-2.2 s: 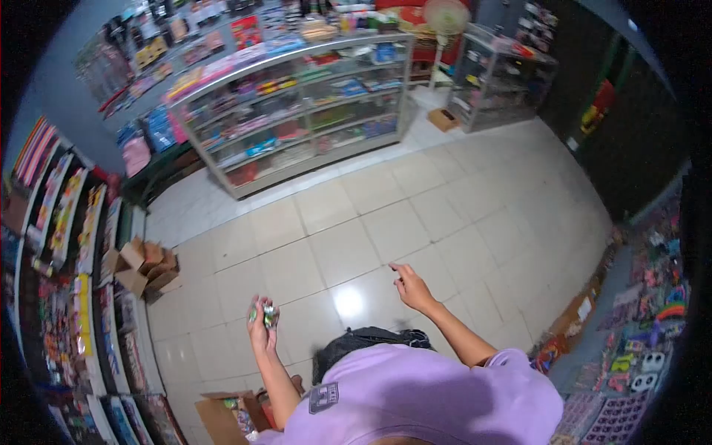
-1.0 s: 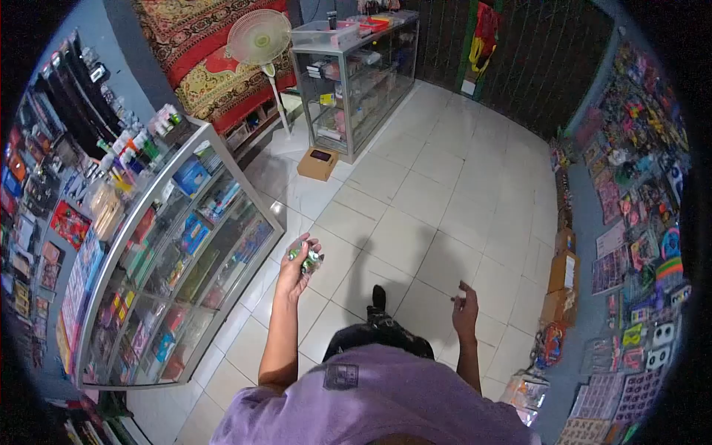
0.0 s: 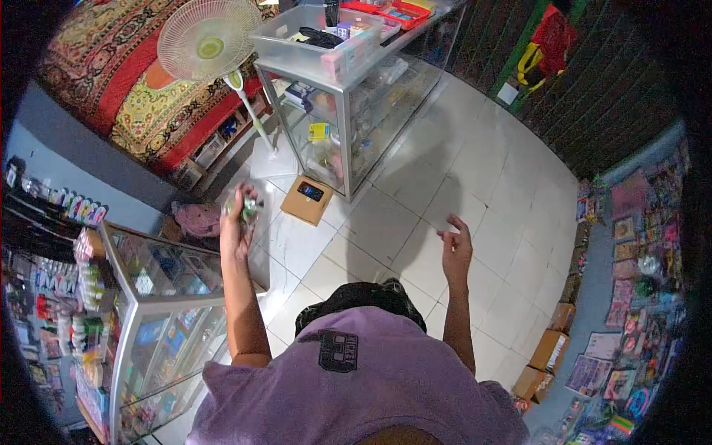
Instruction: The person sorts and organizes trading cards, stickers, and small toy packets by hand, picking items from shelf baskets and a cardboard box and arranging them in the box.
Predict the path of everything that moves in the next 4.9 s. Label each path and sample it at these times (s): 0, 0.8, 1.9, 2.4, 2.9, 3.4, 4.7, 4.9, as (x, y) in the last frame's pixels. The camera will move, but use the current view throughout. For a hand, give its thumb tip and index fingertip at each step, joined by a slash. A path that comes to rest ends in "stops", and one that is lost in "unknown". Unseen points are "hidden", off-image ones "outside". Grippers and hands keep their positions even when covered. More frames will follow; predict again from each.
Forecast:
small green toy packet: (247, 208) (299, 14) (304, 0) (305, 5) (442, 100) (567, 296) outside outside
left hand: (238, 194)/(244, 185) (269, 23)/(270, 25) (282, 5)/(283, 7) (283, 9)/(285, 12) (380, 10)/(379, 7) (583, 294)/(582, 302) outside outside
right hand: (448, 234)/(452, 217) (369, 4)/outside (336, 38)/(335, 40) (339, 22)/(334, 22) (532, 151)/(536, 143) (504, 418)/(511, 416) outside outside

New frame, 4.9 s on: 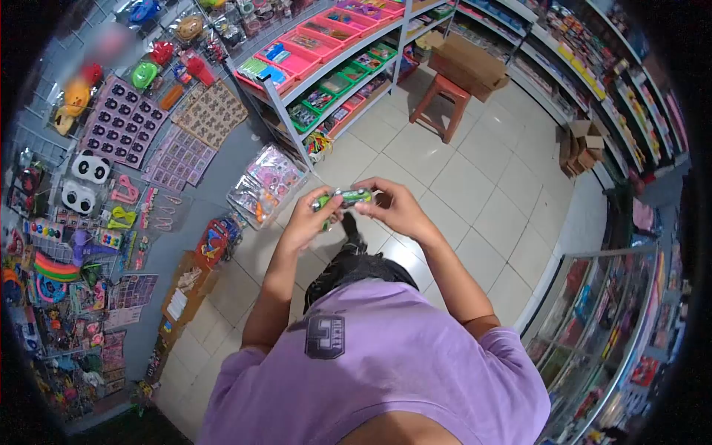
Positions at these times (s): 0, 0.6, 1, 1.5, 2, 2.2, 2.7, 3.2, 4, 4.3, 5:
small green toy packet: (355, 198) (359, 49) (328, 79) (304, 113) (294, 112) (294, 112) hidden hidden hidden hidden hidden
small green toy packet: (323, 205) (335, 70) (318, 111) (309, 123) (309, 128) (307, 126) (305, 116) hidden hidden hidden hidden
left hand: (341, 196)/(342, 198) (341, 55)/(345, 61) (305, 102)/(309, 107) (304, 118)/(305, 122) (299, 124)/(302, 129) (305, 120)/(304, 126) (307, 116)/(301, 121) (323, 122)/(322, 126) (421, 51)/(417, 54) (462, 47)/(458, 51) (462, 30)/(461, 33)
right hand: (361, 203)/(358, 189) (369, 55)/(368, 57) (334, 83)/(335, 84) (308, 114)/(304, 108) (311, 122)/(310, 125) (312, 119)/(312, 122) (304, 114)/(299, 109) (348, 104)/(340, 96) (496, 72)/(497, 62) (524, 70)/(525, 65) (501, 64)/(500, 62)

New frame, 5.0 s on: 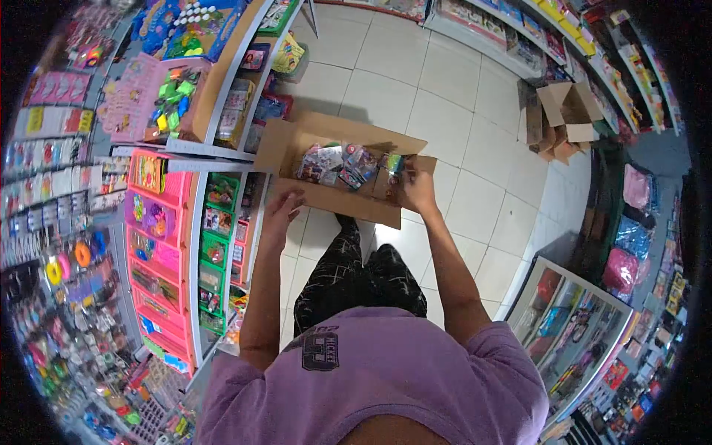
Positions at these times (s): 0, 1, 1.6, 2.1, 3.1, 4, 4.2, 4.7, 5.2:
stack of bagged trading cards: (355, 169) (355, 176) (367, 172) (351, 165) (350, 175) (276, 190) (268, 199) (266, 203) (289, 178)
left hand: (293, 195)/(297, 189) (346, 180)/(345, 177) (359, 169)/(356, 165) (341, 163)/(343, 159) (345, 176)/(339, 166) (278, 191)/(267, 191) (270, 200)/(260, 200) (266, 204)/(257, 205) (292, 180)/(282, 179)
right hand: (407, 175)/(407, 163) (363, 167)/(368, 151) (367, 170)/(373, 166) (368, 162)/(372, 156) (361, 175)/(368, 167) (319, 167)/(321, 155) (314, 172)/(319, 157) (309, 177)/(314, 164) (325, 162)/(331, 148)

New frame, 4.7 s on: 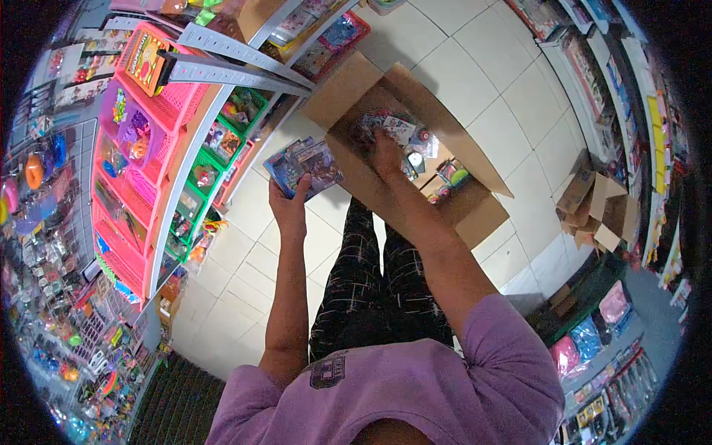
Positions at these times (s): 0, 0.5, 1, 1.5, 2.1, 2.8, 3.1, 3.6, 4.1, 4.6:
stack of bagged trading cards: (304, 168) (359, 157) (426, 172) (416, 216) (332, 366) (246, 404) (232, 376) (187, 287) (213, 221) (210, 220)
dark trading card packet: hidden (415, 161) (446, 178) (440, 214) (391, 335) (254, 404) (242, 376) (203, 282) (232, 218) (228, 214)
pink trading card packet: hidden hidden hidden hidden (348, 364) (248, 321) (222, 306) (191, 287) (215, 221) (212, 221)
left hand: (307, 176)/(292, 168) (365, 168)/(348, 155) (433, 193)/(423, 172) (429, 234)/(423, 220) (344, 374)/(341, 356) (253, 415)/(242, 401) (241, 387)/(230, 372) (199, 297)/(192, 283) (226, 226)/(221, 217) (222, 221)/(216, 215)
right hand: (365, 144)/(377, 131) (424, 174)/(435, 154) (451, 192)/(460, 173) (456, 217)/(465, 210) (400, 343)/(410, 321) (258, 404)/(242, 392) (248, 377)/(242, 362) (206, 286)/(206, 271) (229, 207)/(238, 200) (233, 211)/(243, 208)

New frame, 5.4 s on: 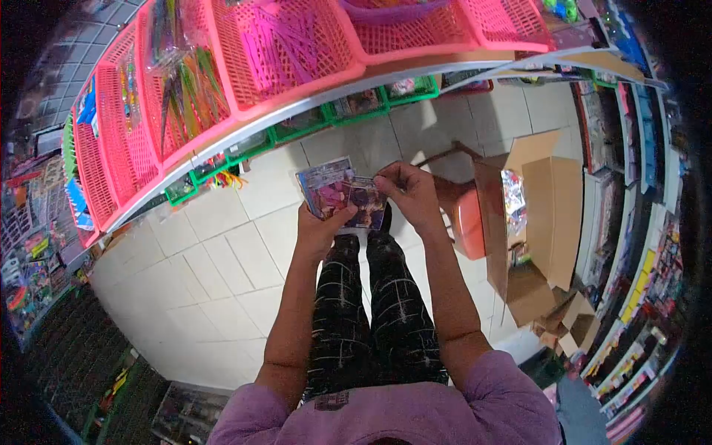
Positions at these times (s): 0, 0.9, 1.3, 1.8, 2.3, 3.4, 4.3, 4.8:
stack of bagged trading cards: (332, 190) (282, 153) (296, 171) (290, 185) (294, 159) stops
dark trading card packet: (365, 204) (297, 152) (307, 167) (300, 180) (307, 155) stops
pink trading card packet: (332, 196) (270, 161) hidden hidden hidden hidden hidden hidden
left hand: (353, 206)/(343, 191) (291, 162)/(278, 150) (306, 181)/(290, 165) (300, 192)/(282, 175) (302, 167)/(289, 149) (304, 170)/(289, 153) stops
right hand: (377, 181)/(379, 178) (354, 120)/(356, 115) (353, 120)/(356, 118) (350, 112)/(351, 94) (340, 56)/(335, 30) (335, 34)/(331, 8) (352, 59)/(336, 37) (356, 56)/(343, 36)

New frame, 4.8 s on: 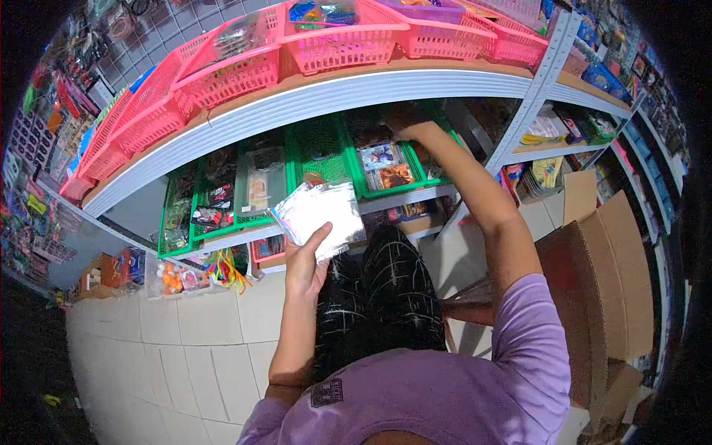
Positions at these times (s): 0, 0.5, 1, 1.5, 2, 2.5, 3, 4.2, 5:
stack of bagged trading cards: (319, 217) (312, 209) (334, 225) (324, 226) (328, 220) (330, 235) (317, 236) (319, 231) (318, 217)
dark trading card packet: (336, 214) (362, 203) (385, 220) (393, 149) hidden hidden hidden hidden hidden
pink trading card packet: hidden (321, 209) (340, 223) (328, 224) (340, 210) (369, 201) (396, 155) hidden (387, 174)
blue and white trading card packet: hidden hidden hidden hidden hidden (343, 231) (329, 232) (364, 216) (379, 144)
left hand: (330, 228)/(311, 207) (343, 219)/(326, 202) (363, 242)/(349, 223) (335, 224)/(335, 210) (346, 232)/(333, 209) (348, 247)/(339, 227) (327, 248)/(313, 226) (342, 240)/(334, 222) (327, 218)/(320, 204)
right hand: (392, 143)/(380, 122) (363, 194)/(370, 185) (403, 204)/(401, 191) (402, 147)/(414, 134) (364, 191)/(366, 177) (377, 214)/(382, 205) (405, 156)/(407, 142) (368, 212)/(373, 204) (384, 133)/(394, 126)

